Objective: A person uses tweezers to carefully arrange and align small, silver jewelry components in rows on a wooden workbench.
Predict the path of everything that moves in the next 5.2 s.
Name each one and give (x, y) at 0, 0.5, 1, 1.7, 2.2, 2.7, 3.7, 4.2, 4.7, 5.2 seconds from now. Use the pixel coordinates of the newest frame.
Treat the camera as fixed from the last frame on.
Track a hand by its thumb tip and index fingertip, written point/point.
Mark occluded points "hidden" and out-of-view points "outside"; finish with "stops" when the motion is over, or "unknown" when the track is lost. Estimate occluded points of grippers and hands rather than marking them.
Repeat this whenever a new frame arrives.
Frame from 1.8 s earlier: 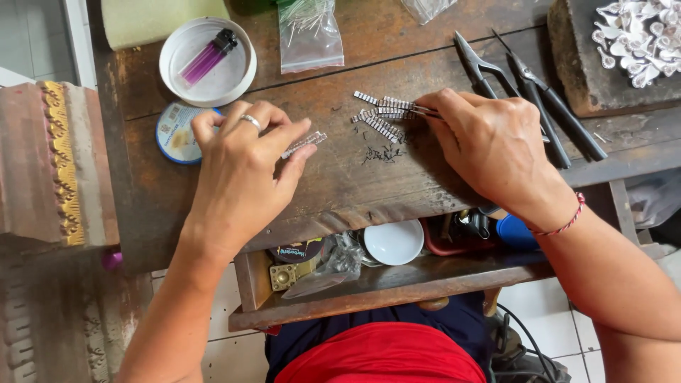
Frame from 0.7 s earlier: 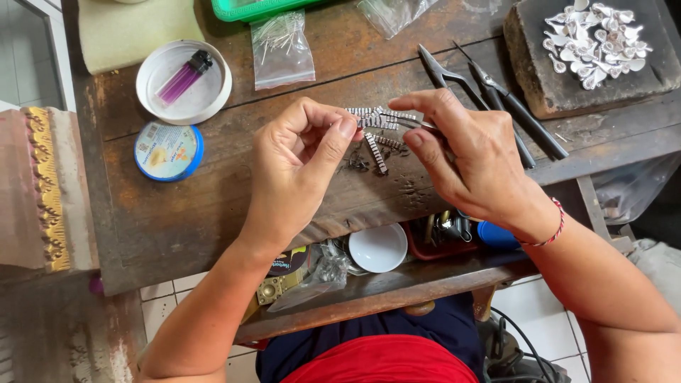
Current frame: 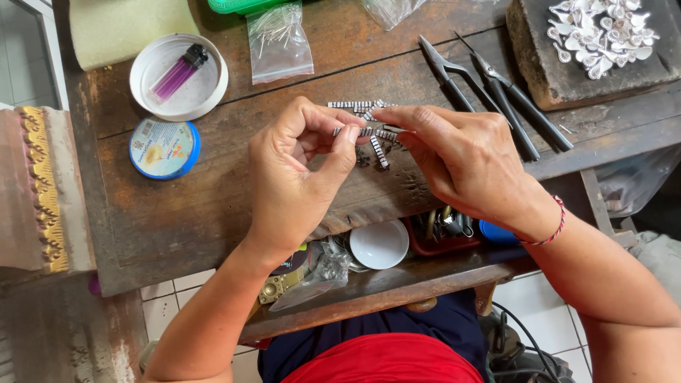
metal tweezers: (396, 130) (391, 134) (395, 138) (409, 142) (401, 143) (405, 141) (398, 141) (402, 139) (399, 133) (393, 130)
silver strip with dark bands: (360, 132) (364, 133) (368, 137) (375, 140) (375, 140) (377, 139) (383, 145) (385, 136) (382, 130) (373, 130)
left hand: (354, 129)/(344, 140) (361, 131)/(352, 139) (365, 135)/(356, 142) (370, 137)/(360, 146) (371, 140)/(361, 151) (373, 139)/(364, 147) (379, 138)/(372, 154) (380, 133)/(372, 146) (367, 133)/(364, 141) (358, 128)/(356, 138)
right hand: (406, 134)/(380, 115) (404, 137)/(377, 125) (400, 144)/(389, 134) (404, 148)/(394, 140) (396, 149)/(395, 138) (400, 150)/(396, 138) (401, 149)/(401, 151) (404, 149)/(401, 147) (402, 132)/(408, 140) (404, 137)/(385, 116)

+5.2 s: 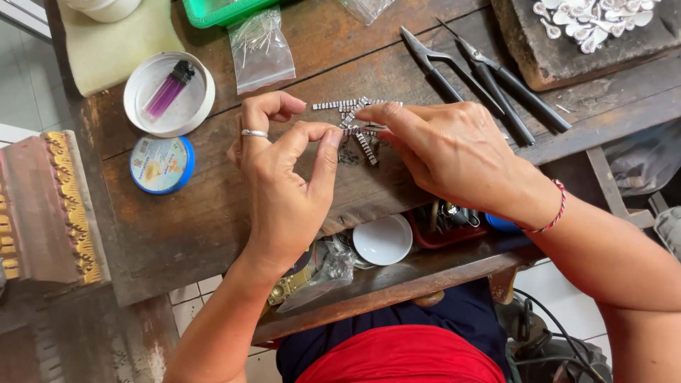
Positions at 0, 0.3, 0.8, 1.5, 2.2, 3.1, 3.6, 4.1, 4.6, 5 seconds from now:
metal tweezers: (375, 129) (370, 139) (372, 136) (376, 131) (382, 164) (371, 134) (373, 132) (370, 137) stops
silver strip with dark bands: (352, 131) (353, 137) (353, 132) (352, 131) (364, 145) (351, 132) (352, 133) (353, 137) stops
left hand: (335, 131)/(335, 140) (335, 132)/(338, 140) (338, 135)/(340, 142) (338, 134)/(338, 146) (355, 148)/(351, 162) (339, 141)/(338, 151) (337, 138)/(339, 148) (343, 141)/(340, 153) (346, 141)/(346, 151) (347, 140)/(347, 150)
right hand: (387, 135)/(366, 115) (376, 145)/(379, 138) (397, 135)/(369, 127) (385, 136)/(366, 122) (373, 160)/(385, 153) (388, 132)/(366, 121) (382, 134)/(365, 120) (377, 137)/(361, 126) (381, 138)/(373, 132) (377, 141)/(376, 136)

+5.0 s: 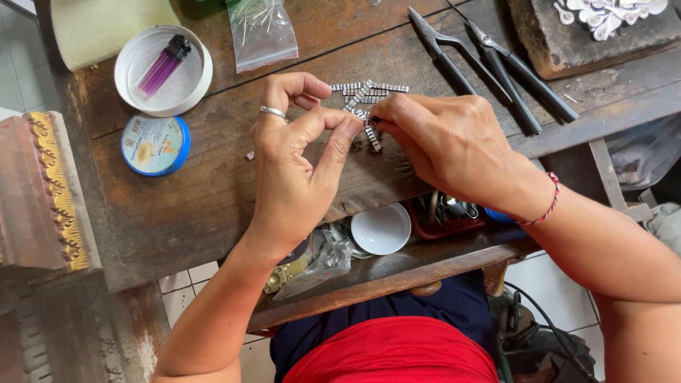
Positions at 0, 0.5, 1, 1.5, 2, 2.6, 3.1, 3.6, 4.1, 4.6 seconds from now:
metal tweezers: (379, 120) (400, 106) (400, 108) (398, 129) (390, 162) (399, 124) (396, 126) (402, 117) (399, 119) (400, 113)
left hand: (354, 120)/(353, 131) (347, 114)/(351, 119) (344, 115)/(346, 130) (347, 120)/(354, 134) (343, 117)/(359, 133) (335, 114)/(350, 134) (353, 120)/(350, 133) (365, 124)/(358, 135) (362, 119)/(356, 123) (357, 118)/(353, 124)
right hand: (383, 124)/(382, 119) (384, 118)/(383, 92) (386, 113)/(386, 100) (388, 119)/(388, 120) (384, 132)/(382, 127) (380, 118)/(375, 105) (376, 127)/(376, 121) (394, 118)/(387, 113) (384, 121)/(381, 116) (419, 112)/(383, 97)

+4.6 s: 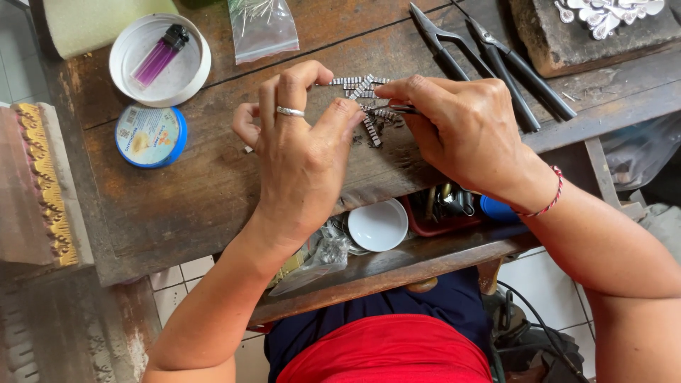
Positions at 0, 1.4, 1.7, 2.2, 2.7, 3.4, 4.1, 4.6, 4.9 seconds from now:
metal tweezers: (400, 107) (402, 132) (398, 147) (453, 123) (413, 103) (381, 109) stops
silver strip with dark bands: (367, 107) (361, 119) (367, 125) (397, 114) (344, 95) (358, 112) stops
left hand: (357, 112)/(353, 117) (364, 124)/(366, 121) (353, 126)/(369, 121) (391, 136)/(387, 126) (313, 100)/(306, 113) (341, 114)/(332, 126) (345, 115)/(336, 129) (340, 114)/(327, 125) (348, 118)/(336, 129)
right hand: (419, 107)/(383, 91) (387, 120)/(389, 122) (389, 118)/(382, 123) (418, 105)/(416, 113) (402, 109)/(390, 78) (388, 111)/(370, 99) (392, 113)/(368, 103) (390, 119)/(378, 111) (391, 115)/(373, 104)

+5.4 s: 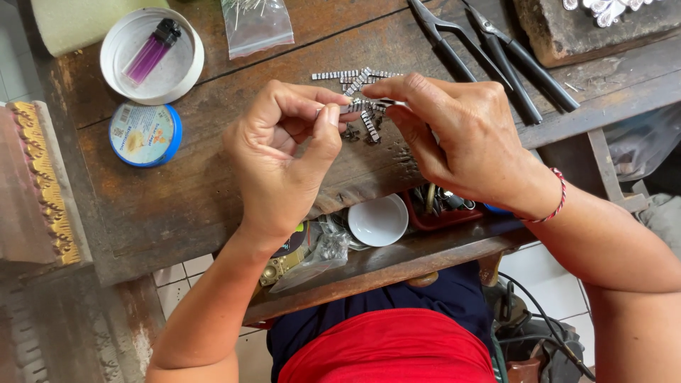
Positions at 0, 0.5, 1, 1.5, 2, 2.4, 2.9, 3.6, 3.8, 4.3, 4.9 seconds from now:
metal tweezers: (389, 102) (387, 112) (385, 111) (384, 117) (390, 108) (384, 116) (385, 112) (383, 113) (406, 113) (385, 123) (391, 137)
silver strip with dark bands: (354, 107) (360, 114) (363, 114) (368, 120) (362, 113) (362, 119) (362, 116) (365, 116) (360, 112) (365, 123) (369, 135)
left hand: (334, 109)/(325, 122) (348, 116)/(336, 130) (346, 117)/(333, 128) (356, 125)/(346, 139) (346, 116)/(333, 127) (354, 119)/(344, 132) (356, 117)/(346, 128) (355, 118)/(342, 127) (347, 113)/(341, 124) (353, 116)/(347, 128) (363, 123)/(361, 131)
right hand: (396, 106)/(368, 93) (390, 116)/(370, 105) (391, 115)/(380, 110) (390, 122)/(382, 116) (390, 117)/(379, 102) (384, 123)/(385, 115) (390, 123)/(377, 106) (389, 119)/(381, 111) (390, 118)/(376, 92) (390, 117)/(380, 106) (390, 122)/(384, 125)

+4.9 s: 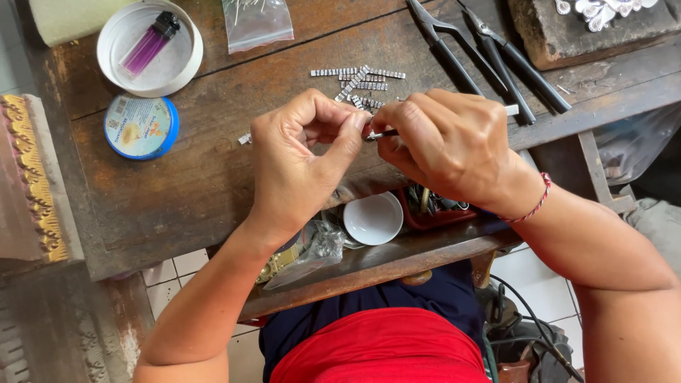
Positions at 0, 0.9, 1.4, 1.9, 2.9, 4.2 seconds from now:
metal tweezers: (389, 133) (402, 102) (420, 103) (402, 105) (406, 101) (415, 84)
silver strip with dark bands: (368, 131) (360, 100) (379, 118) (370, 107) (370, 106) (268, 130)
left hand: (362, 118)/(360, 126) (344, 100)/(340, 117) (368, 117)/(367, 123) (357, 104)/(348, 114) (357, 112)/(355, 118) (266, 124)/(252, 91)
right hand: (388, 118)/(383, 121) (380, 106)/(388, 94) (394, 106)/(404, 113) (383, 110)/(386, 105) (395, 114)/(386, 96) (413, 81)/(412, 74)

